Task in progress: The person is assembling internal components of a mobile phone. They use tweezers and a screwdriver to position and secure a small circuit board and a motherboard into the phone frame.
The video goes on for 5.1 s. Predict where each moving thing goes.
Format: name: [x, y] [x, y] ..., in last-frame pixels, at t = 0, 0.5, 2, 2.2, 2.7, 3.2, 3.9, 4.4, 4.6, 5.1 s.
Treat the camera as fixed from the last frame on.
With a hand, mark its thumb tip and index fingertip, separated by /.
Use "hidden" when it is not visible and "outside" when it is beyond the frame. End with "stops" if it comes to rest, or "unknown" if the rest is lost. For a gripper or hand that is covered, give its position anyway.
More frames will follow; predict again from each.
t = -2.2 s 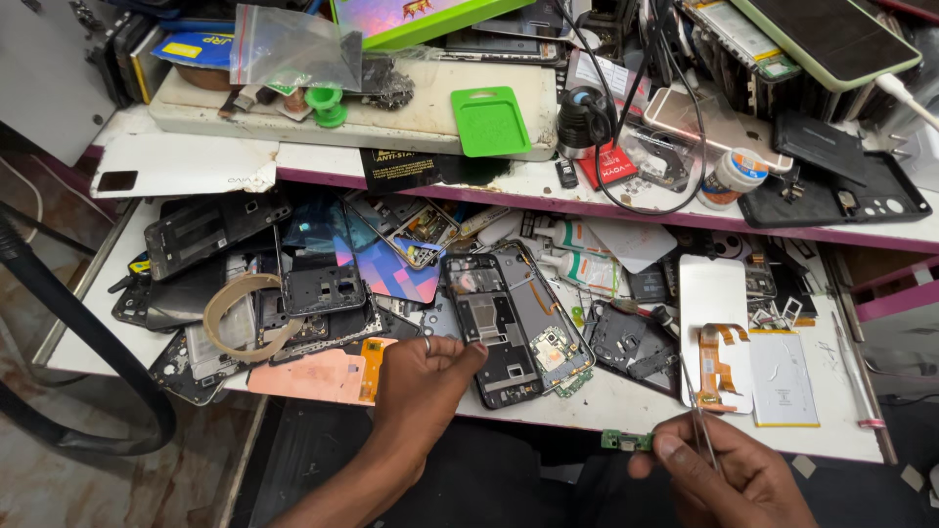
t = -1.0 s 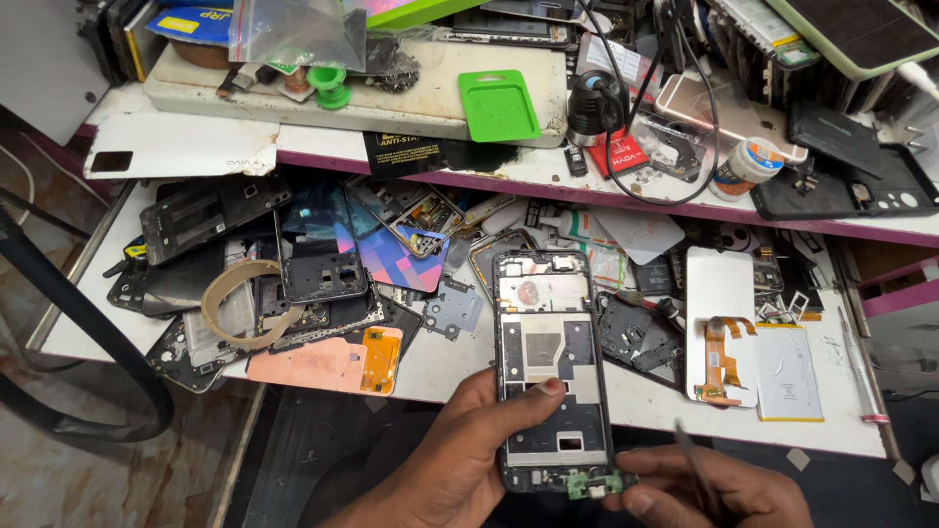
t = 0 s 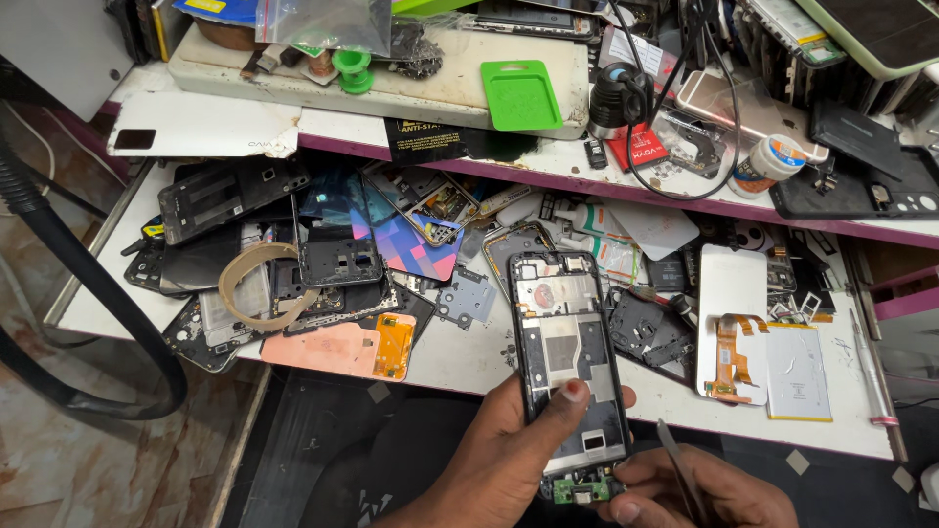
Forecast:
black phone mid-frame: [569, 370] [560, 376] [554, 369] [552, 370] [548, 377] [550, 385] [559, 396] [562, 412] stops
small green circuit board: [582, 490] [577, 502] [572, 499] [576, 505] [614, 510] [640, 487] [640, 478] [616, 505] [609, 508] [607, 504]
metal tweezers: [681, 474] [670, 478] [660, 477] [667, 478] [717, 450] [735, 443] [720, 457] [715, 504] outside [666, 525]
left hand: [578, 384]/[609, 381] [576, 378]/[598, 379] [562, 371]/[589, 393] [550, 358]/[589, 394] [545, 354]/[585, 378] [526, 344]/[588, 375] [517, 346]/[593, 387] [527, 362]/[593, 404] stops
right hand: [630, 495]/[643, 471] [619, 505]/[629, 482] [614, 513]/[618, 470] outside/[632, 486] [659, 493]/[656, 487] [680, 483]/[664, 460] [670, 496]/[657, 453] [648, 518]/[643, 495] [655, 527]/[634, 498] outside/[632, 501]

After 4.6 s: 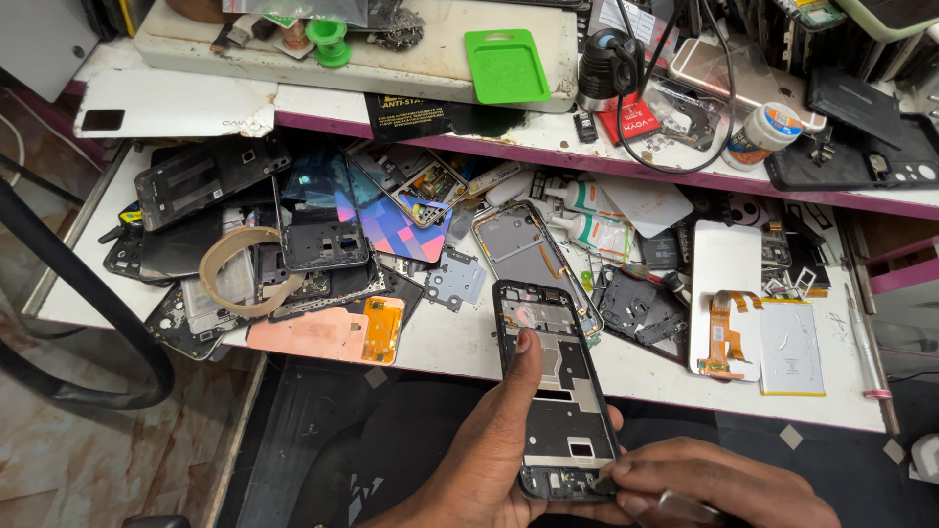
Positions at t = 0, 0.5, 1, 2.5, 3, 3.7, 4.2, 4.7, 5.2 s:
black phone mid-frame: [552, 387] [555, 385] [550, 379] [556, 392] [585, 366] [587, 376] [584, 375] [585, 380] [605, 360]
small green circuit board: [603, 481] [601, 477] [614, 485] [569, 494] [588, 476] [583, 487] [583, 485] [587, 481] [614, 476]
metal tweezers: [690, 506] [659, 496] [702, 469] [617, 525] [626, 515] [658, 484] [629, 488] [615, 498] [639, 510]
left hand: [518, 336]/[587, 380] [520, 334]/[588, 377] [516, 332]/[584, 368] [523, 350]/[587, 382] [575, 417]/[595, 378] [579, 419]/[595, 377] [577, 416]/[584, 378] [573, 423]/[588, 382] [595, 487]/[610, 358]
right hand: [648, 499]/[628, 471] [638, 500]/[626, 474] [652, 502]/[649, 462] [623, 516]/[604, 498] [634, 521]/[622, 480] [623, 503]/[620, 477] [633, 501]/[623, 477] [631, 507]/[611, 473] [652, 501]/[630, 462]

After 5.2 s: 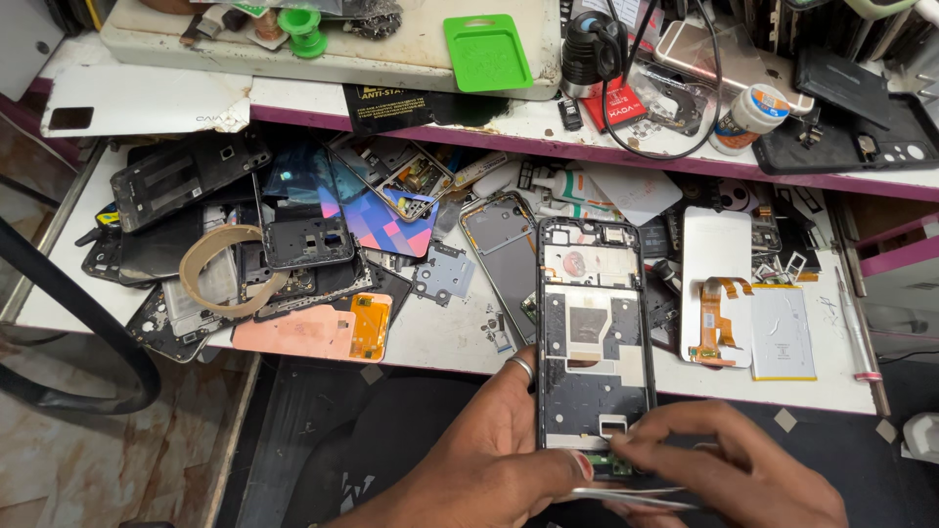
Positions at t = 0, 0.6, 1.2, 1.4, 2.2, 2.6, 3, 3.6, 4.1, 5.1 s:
black phone mid-frame: [594, 349] [609, 335] [629, 337] [620, 335] [596, 332] [596, 332] [600, 326] [610, 316] [607, 316] [637, 323]
small green circuit board: [605, 465] [606, 463] [611, 467] [611, 462] [605, 454] [602, 455] [607, 446] [594, 435] [590, 429] [582, 439]
metal tweezers: [631, 497] [698, 411] [711, 406] [708, 407] [688, 403] [684, 411] [690, 405] [685, 408] [688, 398] [691, 426]
left hand: [585, 477]/[599, 347] [582, 467]/[592, 343] [591, 472]/[594, 348] [589, 466]/[582, 344] [586, 442]/[574, 350] [600, 444]/[576, 346] [598, 434]/[563, 327] [581, 423]/[579, 409] [589, 432]/[581, 414] [594, 444]/[575, 389]
right hand: [643, 488]/[621, 450] [653, 459]/[654, 425] [659, 468]/[666, 412] [658, 452]/[657, 403] [659, 448]/[665, 427] [654, 450]/[658, 424] [655, 440]/[649, 408] [650, 447]/[654, 414] [645, 441]/[655, 410] [640, 474]/[654, 430]

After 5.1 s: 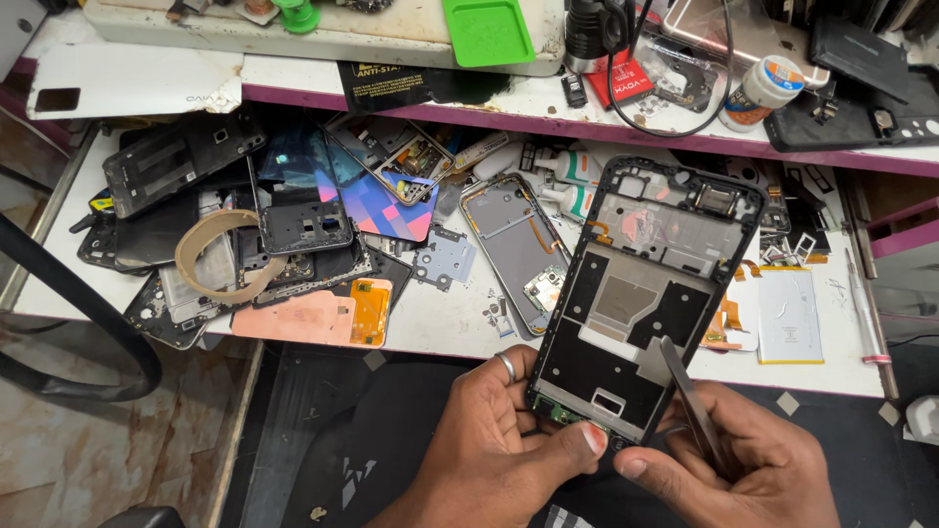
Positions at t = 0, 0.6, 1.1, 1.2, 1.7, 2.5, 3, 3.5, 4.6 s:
black phone mid-frame: [641, 308] [634, 307] [622, 308] [623, 308] [666, 289] [674, 287] [682, 295] [679, 291] [671, 320]
small green circuit board: [584, 425] [594, 426] [606, 428] [608, 427] [622, 417] [628, 423] [631, 433] [626, 431] [608, 449]
metal tweezers: [695, 411] [714, 400] [713, 393] [715, 390] [746, 389] [727, 380] [727, 388] [736, 382] [726, 402]
left hand: [596, 433]/[577, 376] [613, 438]/[589, 369] [624, 444]/[598, 371] [617, 441]/[599, 373] [603, 430]/[595, 374] [611, 439]/[606, 403] [604, 448]/[632, 404] [600, 439]/[613, 404] [608, 462]/[596, 399]
right hand: [642, 459]/[657, 416] [654, 455]/[663, 409] [673, 437]/[655, 396] [671, 437]/[657, 397] [684, 438]/[678, 378] [675, 431]/[667, 370] [671, 438]/[667, 382] [667, 434]/[669, 384] [655, 444]/[655, 382]

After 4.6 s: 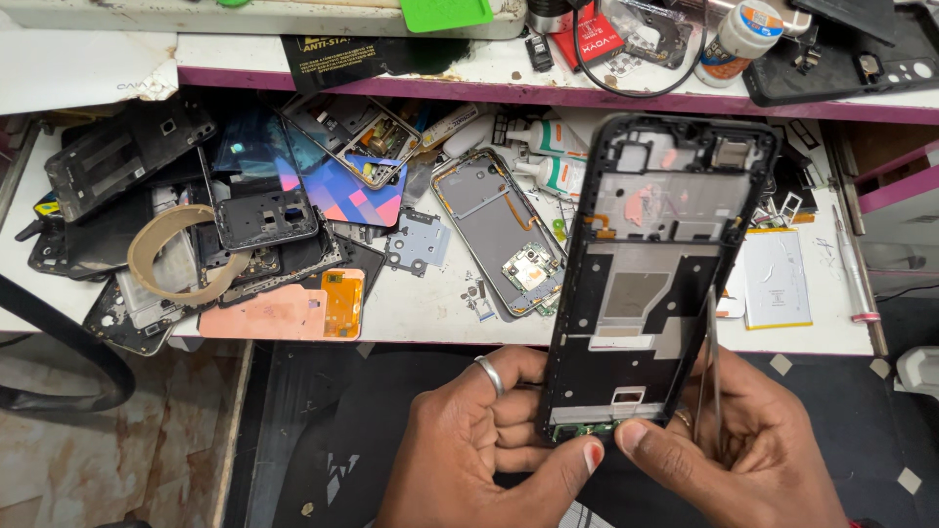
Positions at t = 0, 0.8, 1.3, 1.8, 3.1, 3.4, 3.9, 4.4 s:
black phone mid-frame: [651, 293] [642, 290] [643, 287] [649, 290] [697, 299] [683, 271] [621, 266] [595, 343]
small green circuit board: [590, 431] [598, 441] [597, 436] [598, 439] [602, 454] [609, 432] [600, 413] [615, 425]
metal tweezers: [712, 374] [717, 376] [718, 374] [722, 380] [770, 412] [746, 377] [714, 361] [664, 348]
left hand: [586, 448]/[574, 382] [583, 451]/[576, 388] [578, 455]/[575, 383] [580, 451]/[574, 390] [589, 455]/[586, 401] [589, 444]/[591, 385] [561, 400]/[567, 366] [575, 401]/[596, 388]
right hand: [639, 422]/[638, 357] [644, 436]/[645, 359] [649, 429]/[648, 354] [645, 432]/[647, 361] [655, 447]/[670, 360] [661, 431]/[661, 352] [666, 417]/[656, 366] [652, 410]/[634, 405]

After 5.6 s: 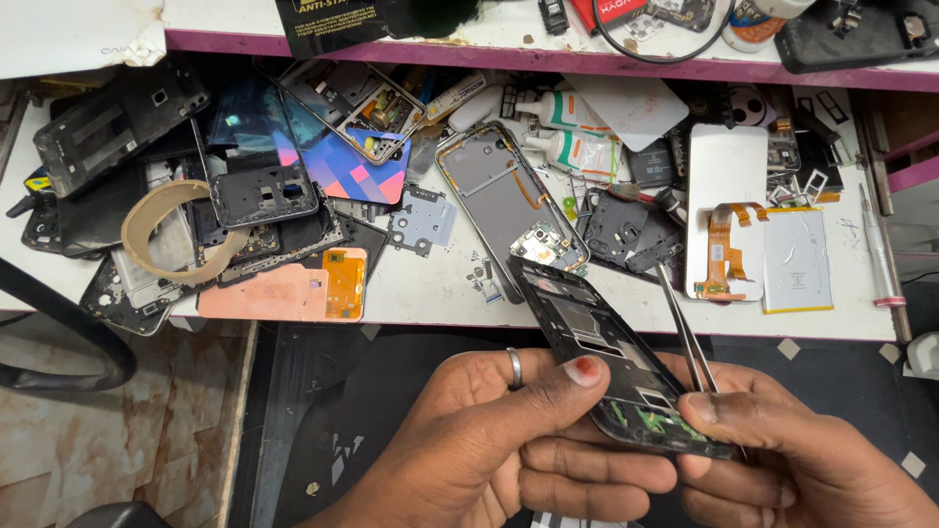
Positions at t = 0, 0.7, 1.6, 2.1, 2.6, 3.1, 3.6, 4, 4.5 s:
black phone mid-frame: [609, 356] [707, 272] [707, 269] [688, 274] [578, 267] [531, 273] [528, 278] [522, 278] [538, 285]
small green circuit board: [660, 425] [633, 434] [624, 429] [625, 427] [607, 398] [612, 425] [582, 445] [577, 444] [557, 461]
metal tweezers: [693, 349] [787, 368] [770, 369] [755, 370] [830, 370] [790, 380] [783, 406] [780, 406] [781, 454]
left hand: [590, 364]/[633, 392] [602, 420]/[612, 399] [594, 420]/[611, 392] [589, 410]/[605, 388] [568, 408]/[565, 350] [588, 459]/[605, 330] [623, 451]/[629, 372] [616, 449]/[620, 357] [626, 457]/[622, 386]
right hand: [700, 401]/[642, 392] [697, 428]/[714, 327] [693, 432]/[705, 339] [701, 416]/[691, 361] [909, 327]/[813, 371] [810, 359]/[783, 370] [804, 385]/[773, 387] [810, 403]/[773, 391] [793, 423]/[748, 419]

